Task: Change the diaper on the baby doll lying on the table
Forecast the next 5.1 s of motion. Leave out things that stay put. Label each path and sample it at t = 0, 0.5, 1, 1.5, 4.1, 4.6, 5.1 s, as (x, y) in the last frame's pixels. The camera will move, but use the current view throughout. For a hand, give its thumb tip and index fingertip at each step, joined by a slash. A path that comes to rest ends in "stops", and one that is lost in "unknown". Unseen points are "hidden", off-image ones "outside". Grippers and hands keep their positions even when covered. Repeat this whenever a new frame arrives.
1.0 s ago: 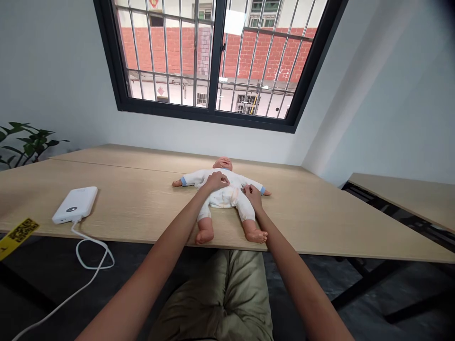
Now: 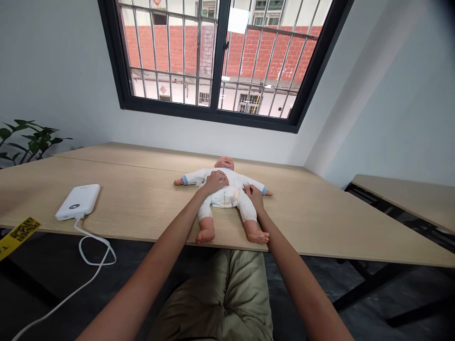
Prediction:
left hand: (225, 183)/(228, 186) (224, 180)/(230, 185) (226, 182)/(233, 184) (226, 183)/(230, 185) (197, 188)/(197, 188) (200, 180)/(195, 182) (205, 176)/(201, 176)

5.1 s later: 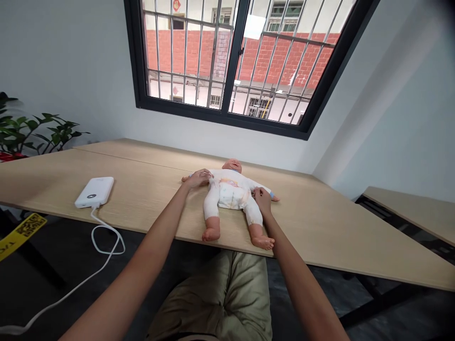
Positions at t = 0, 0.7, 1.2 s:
left hand: (213, 177)/(209, 177) (219, 181)/(219, 180) (225, 186)/(221, 179)
right hand: (259, 186)/(255, 191) (212, 189)/(216, 186) (225, 186)/(225, 182)

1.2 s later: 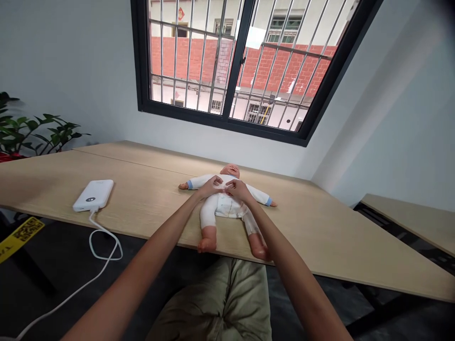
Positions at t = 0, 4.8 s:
right hand: (226, 190)/(226, 187) (238, 195)/(243, 200)

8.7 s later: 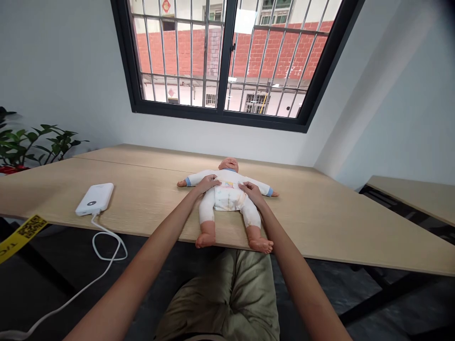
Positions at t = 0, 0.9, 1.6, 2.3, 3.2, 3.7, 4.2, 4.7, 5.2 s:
left hand: (223, 184)/(220, 181) (218, 183)/(216, 178) (214, 181)/(213, 177) (211, 176)/(208, 174) (210, 176)/(208, 179) unknown
right hand: (239, 185)/(241, 187) (242, 181)/(241, 180) (243, 181)/(243, 180) (246, 180)/(246, 180) (249, 180)/(248, 179) (248, 179)/(249, 178) (246, 184)/(244, 185) (245, 185)/(246, 182) (247, 184)/(249, 184)

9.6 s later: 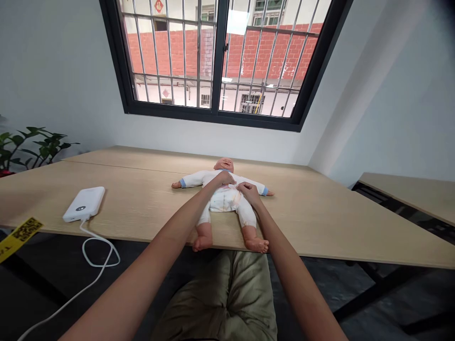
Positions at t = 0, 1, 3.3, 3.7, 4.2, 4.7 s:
baby doll in white outfit: (224, 189) (224, 189) (229, 179) (242, 207) (245, 298) (253, 322)
white printed diaper: (225, 200) (224, 200) (228, 195) (235, 229) (229, 331) outside
right hand: (239, 187)/(239, 190) (240, 184)/(239, 186) (236, 180)/(244, 161) (250, 208)/(268, 182) (276, 287)/(278, 252) (284, 311)/(300, 279)

